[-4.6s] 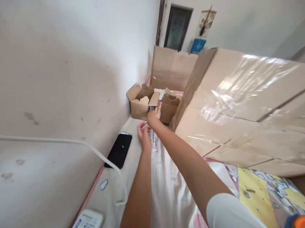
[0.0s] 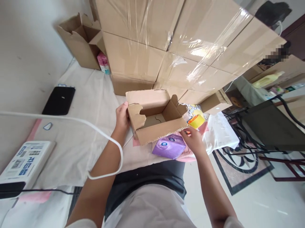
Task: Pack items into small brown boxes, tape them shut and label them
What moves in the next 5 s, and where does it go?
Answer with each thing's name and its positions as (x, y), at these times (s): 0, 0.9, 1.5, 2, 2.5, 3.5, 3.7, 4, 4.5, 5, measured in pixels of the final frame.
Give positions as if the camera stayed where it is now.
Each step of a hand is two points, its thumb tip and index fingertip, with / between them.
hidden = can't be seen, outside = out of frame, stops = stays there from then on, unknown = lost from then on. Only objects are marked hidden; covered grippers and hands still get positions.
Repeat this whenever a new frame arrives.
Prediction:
small brown cardboard box: (155, 117) (152, 113) (151, 119) (156, 123) (156, 122) (156, 123) (156, 121) (157, 121) (156, 123) (157, 124)
purple tissue pack: (169, 146) (202, 134) (159, 108) (155, 120) (153, 122) (159, 121) stops
left hand: (127, 101)/(127, 112) (126, 102)/(130, 108) (129, 103)/(129, 105) (133, 105)/(131, 109) (131, 105)/(130, 109) (132, 105)/(129, 110) (132, 104)/(130, 110) (135, 108)/(135, 107) (127, 106)/(133, 106) (136, 110)/(132, 111)
right hand: (181, 131)/(180, 133) (189, 154)/(207, 112) (165, 117)/(151, 97) (159, 126)/(146, 115) (156, 122)/(143, 117) (158, 116)/(153, 113) (219, 110)/(216, 103) (191, 119)/(177, 110) (192, 118)/(180, 103) (192, 122)/(189, 108)

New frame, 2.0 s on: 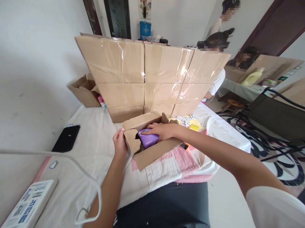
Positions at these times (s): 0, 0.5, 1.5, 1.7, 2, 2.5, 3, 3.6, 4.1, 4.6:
left hand: (125, 129)/(125, 133) (124, 129)/(125, 133) (125, 129)/(124, 134) (124, 128)/(124, 134) (126, 130)/(128, 131) (119, 131)/(126, 130) (128, 132)/(126, 134) (120, 137)/(132, 132) (148, 148)/(155, 141) (151, 148)/(153, 139)
right hand: (154, 143)/(140, 135) (151, 140)/(138, 138) (148, 134)/(144, 132) (199, 115)/(194, 110) (178, 129)/(165, 125) (179, 129)/(167, 117) (181, 132)/(178, 120) (166, 132)/(170, 121) (179, 135)/(179, 125) (191, 133)/(193, 129)

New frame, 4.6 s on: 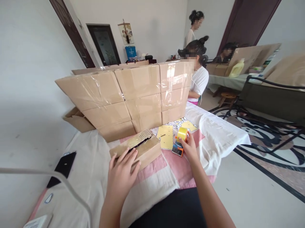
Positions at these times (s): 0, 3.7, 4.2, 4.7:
right hand: (179, 137)/(183, 132) (176, 138)/(176, 138) (176, 139)/(175, 138) (176, 139)/(173, 137)

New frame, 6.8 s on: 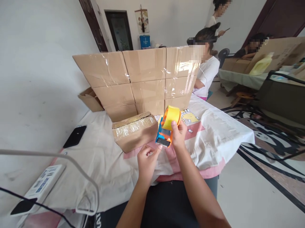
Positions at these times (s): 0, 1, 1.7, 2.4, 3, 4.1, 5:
orange and blue tape dispenser with yellow roll: (168, 125) (176, 134) (174, 136) (171, 137) (172, 137) (172, 137) (168, 139)
left hand: (160, 145)/(155, 156) (163, 149)/(157, 160) (161, 149)/(158, 162) (163, 154)/(156, 162) (165, 155)/(154, 162) (163, 153)/(154, 162) (164, 160)/(161, 167)
right hand: (173, 120)/(169, 124) (186, 127)/(181, 129) (184, 127)/(179, 129) (180, 126)/(175, 129) (181, 127)/(174, 130) (179, 127)/(174, 128) (184, 126)/(169, 135)

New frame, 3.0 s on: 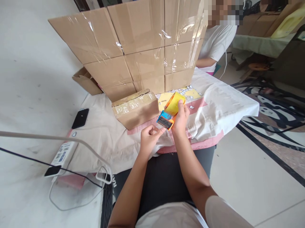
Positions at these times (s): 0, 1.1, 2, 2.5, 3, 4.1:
orange and blue tape dispenser with yellow roll: (172, 110) (172, 111) (167, 112) (228, 101) (184, 106) (166, 104)
strip of clear tape: hidden hidden hidden (125, 133) (125, 136) (124, 101)
left hand: (165, 127)/(155, 135) (164, 126)/(155, 135) (164, 132)/(162, 138) (122, 128)/(122, 137) (123, 128)/(125, 129) (118, 114)/(112, 106)
right hand: (181, 99)/(175, 104) (180, 99)/(174, 102) (185, 98)/(169, 109) (251, 98)/(237, 93) (189, 100)/(193, 99) (136, 104)/(140, 107)

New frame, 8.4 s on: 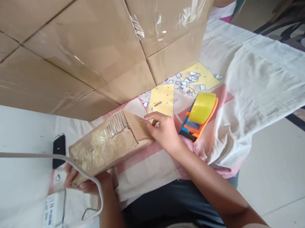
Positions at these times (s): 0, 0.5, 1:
small brown cardboard box: (111, 144) (107, 146) (105, 148)
left hand: (104, 160)/(87, 154) (83, 178)/(74, 167) (73, 186)/(69, 169)
right hand: (149, 122)/(144, 121) (147, 128)/(139, 128) (146, 129)/(138, 129)

